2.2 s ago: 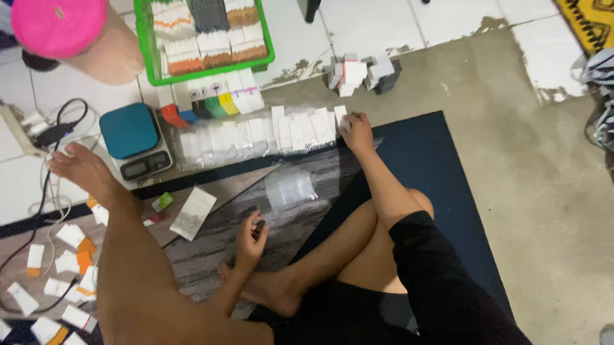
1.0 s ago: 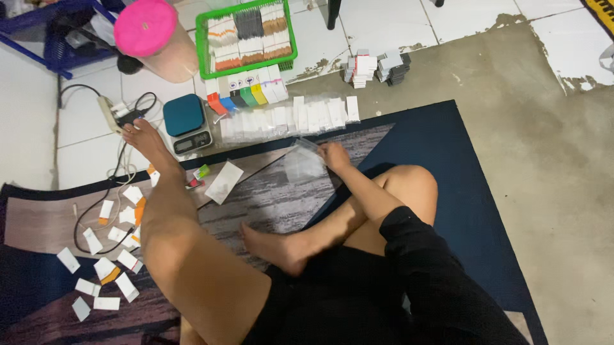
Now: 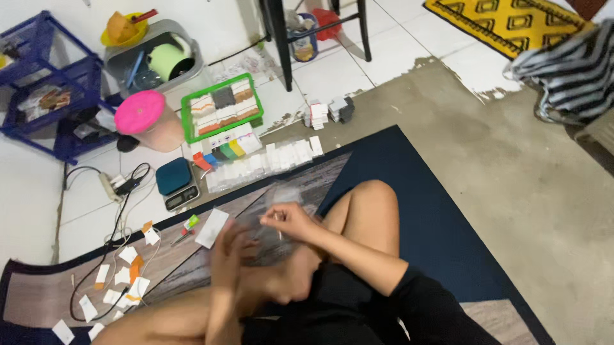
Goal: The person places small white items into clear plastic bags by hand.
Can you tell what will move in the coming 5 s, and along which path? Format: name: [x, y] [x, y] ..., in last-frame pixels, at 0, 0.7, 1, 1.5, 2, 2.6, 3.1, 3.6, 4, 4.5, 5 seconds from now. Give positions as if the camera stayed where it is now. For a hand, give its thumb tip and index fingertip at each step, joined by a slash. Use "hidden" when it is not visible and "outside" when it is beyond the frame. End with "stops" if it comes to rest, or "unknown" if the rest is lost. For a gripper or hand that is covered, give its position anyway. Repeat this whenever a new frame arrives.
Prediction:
clear plastic bag: [253, 226] [252, 261] [249, 275] [252, 268] [267, 263] [272, 222] [244, 168] [240, 150] [240, 152] [252, 169] [260, 176]
white tag bundle with red band: hidden hidden hidden hidden hidden hidden hidden [321, 110] [318, 108] [371, 164] [389, 175]
left hand: [231, 231]/[232, 224] [241, 252]/[248, 252] [236, 266]/[241, 279] [242, 260]/[243, 261] [256, 255]/[258, 251] [264, 214]/[264, 212] [233, 152]/[232, 153] [230, 145]/[229, 144] [231, 146]/[231, 145] [244, 160]/[243, 159] [247, 163]/[248, 164]
right hand: [263, 220]/[263, 219] [253, 251]/[251, 245] [249, 260]/[254, 264] [249, 253]/[252, 256] [273, 250]/[270, 245] [346, 206]/[352, 188] [337, 145]/[341, 142] [314, 112]/[326, 109] [313, 111]/[320, 108] [371, 166]/[375, 164] [392, 182]/[395, 177]

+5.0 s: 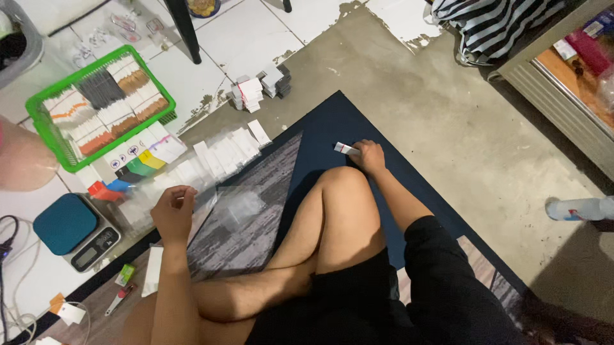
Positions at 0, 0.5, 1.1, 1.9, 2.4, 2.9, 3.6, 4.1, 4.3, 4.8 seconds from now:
clear plastic bag: [213, 199] [214, 194] [210, 202] [197, 220] [198, 216] [211, 210] [203, 216] [222, 202] [225, 198] [264, 124]
white tag bundle with red band: [346, 149] [333, 143] [246, 175] [215, 199] [216, 196] [211, 195] [203, 215] [221, 199] [224, 196] [265, 121]
left hand: [189, 188]/[190, 188] [198, 190]/[198, 184] [194, 193]/[195, 190] [189, 207]/[186, 202] [193, 208]/[192, 202] [209, 204]/[207, 199] [201, 196]/[199, 192] [209, 195]/[196, 181] [214, 193]/[202, 179] [226, 202]/[220, 198]
right hand: [351, 156]/[352, 149] [339, 146]/[339, 142] [258, 174]/[255, 170] [230, 191]/[224, 187] [230, 189]/[228, 186] [214, 188]/[206, 181] [202, 199]/[203, 202] [224, 201]/[225, 194] [227, 198]/[227, 190] [269, 122]/[268, 119]

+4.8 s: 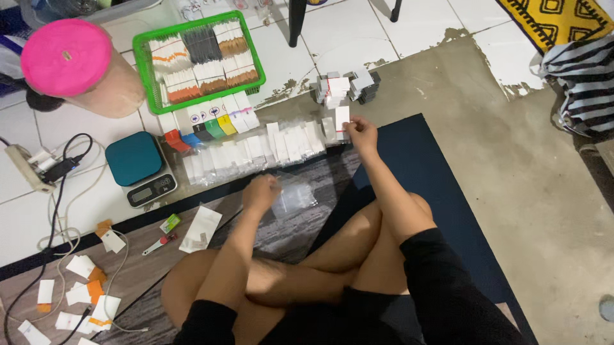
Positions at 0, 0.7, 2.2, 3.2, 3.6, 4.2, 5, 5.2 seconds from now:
clear plastic bag: [341, 125] [329, 130] [331, 135] stops
white tag bundle with red band: [342, 122] [329, 128] [330, 133] stops
clear plastic bag: hidden [289, 189] [291, 178] [290, 174] [290, 180] [288, 179] [289, 170] [289, 157]
left hand: [282, 187]/[277, 182] [280, 200]/[280, 196] [280, 172]/[280, 168] [284, 175]/[285, 174] [284, 172]/[288, 173] [284, 175]/[287, 177] [286, 162]/[283, 164] [284, 159]/[284, 160]
right hand: [346, 124]/[346, 121] [334, 140]/[336, 128] [298, 165]/[299, 165] [299, 172]/[293, 150] [294, 177]/[293, 173] [292, 168]/[291, 169] [291, 159]/[292, 159] [294, 150]/[295, 148]

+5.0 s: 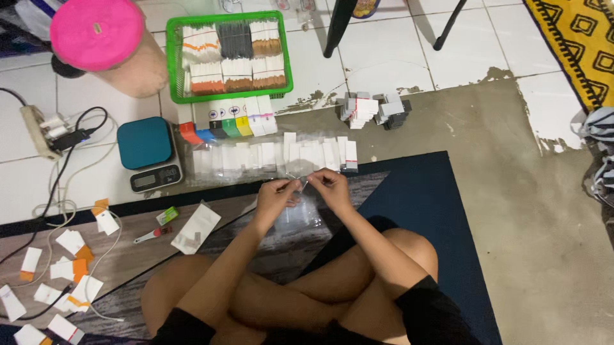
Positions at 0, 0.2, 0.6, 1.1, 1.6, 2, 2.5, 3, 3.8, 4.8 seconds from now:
clear plastic bag: [301, 190] [304, 176] [305, 169] [296, 166] [291, 184] [285, 189] [291, 194] [292, 188] [292, 198] [357, 159]
white tag bundle with red band: hidden hidden [363, 107] [359, 115] [321, 165] [328, 168] [315, 179] [303, 175] [292, 195] [358, 157]
left hand: [300, 182]/[297, 182] [299, 178]/[299, 178] [299, 175]/[296, 174] [293, 172]/[290, 171] [288, 178]/[285, 177] [286, 182]/[283, 181] [289, 183]/[289, 180] [292, 180]/[295, 177] [287, 172]/[286, 163] [292, 212]/[292, 205]
right hand: [305, 178]/[307, 178] [311, 170]/[313, 168] [369, 105]/[366, 96] [366, 116]/[366, 110] [329, 169]/[327, 164] [334, 171]/[332, 166] [327, 181]/[323, 175] [316, 173]/[314, 154] [298, 192]/[303, 182] [355, 165]/[365, 155]

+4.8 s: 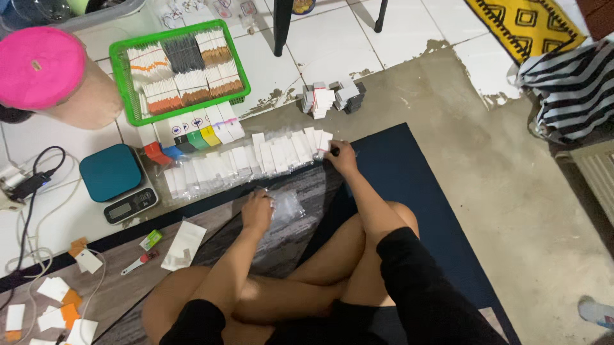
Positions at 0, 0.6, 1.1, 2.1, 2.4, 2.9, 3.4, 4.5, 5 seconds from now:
clear plastic bag: [282, 204] [285, 191] [281, 189] [276, 183] [288, 191] [284, 194] [288, 190] [257, 162] [262, 179]
white tag bundle with red band: hidden hidden hidden hidden hidden hidden hidden [319, 89] [289, 154]
left hand: [273, 210]/[272, 204] [273, 189]/[266, 176] [271, 179]/[262, 172] [257, 171]/[264, 185] [282, 182]/[282, 181] [275, 182]/[278, 191] [281, 178]/[277, 179] [247, 157]/[249, 156] [251, 175]/[253, 171]
right hand: [323, 152]/[331, 141] [309, 153]/[308, 147] [290, 178]/[287, 174] [291, 175]/[292, 180] [286, 191]/[283, 177] [285, 186]/[285, 195] [286, 175]/[286, 178] [318, 96]/[326, 92] [289, 159]/[289, 152]

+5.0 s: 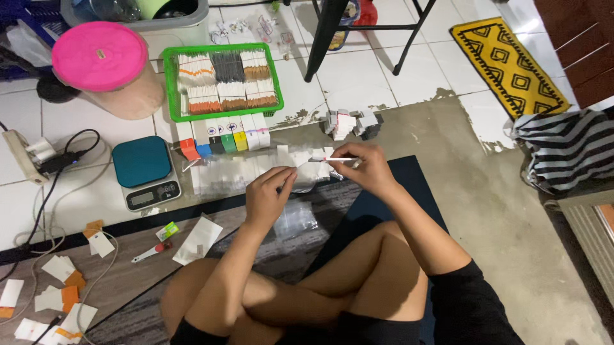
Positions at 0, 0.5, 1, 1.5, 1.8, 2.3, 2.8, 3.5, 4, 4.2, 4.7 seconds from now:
clear plastic bag: [303, 178] [303, 190] [304, 189] [307, 192] [309, 190] [310, 190] [310, 191] [304, 188] [298, 199] [290, 205] [311, 197]
white tag bundle with red band: [332, 159] [332, 175] [338, 166] [334, 175] [332, 173] [333, 176] [331, 177] [316, 174] [300, 197] [291, 203] [313, 195]
left hand: [294, 173]/[296, 170] [298, 180]/[301, 175] [298, 183]/[302, 175] [301, 185]/[304, 176] [301, 185]/[306, 178] [299, 185]/[305, 180] [302, 186]/[306, 182] [303, 184]/[301, 178] [296, 178]/[296, 174] [295, 179]/[294, 175] [309, 193]/[305, 191]
right hand: [331, 164]/[332, 157] [331, 178]/[332, 172] [337, 170]/[340, 164] [330, 177]/[330, 172] [330, 177]/[331, 171] [331, 178]/[332, 172] [330, 180]/[331, 175] [324, 169]/[326, 154] [313, 180]/[311, 178] [307, 193]/[302, 188] [315, 191]/[316, 186]

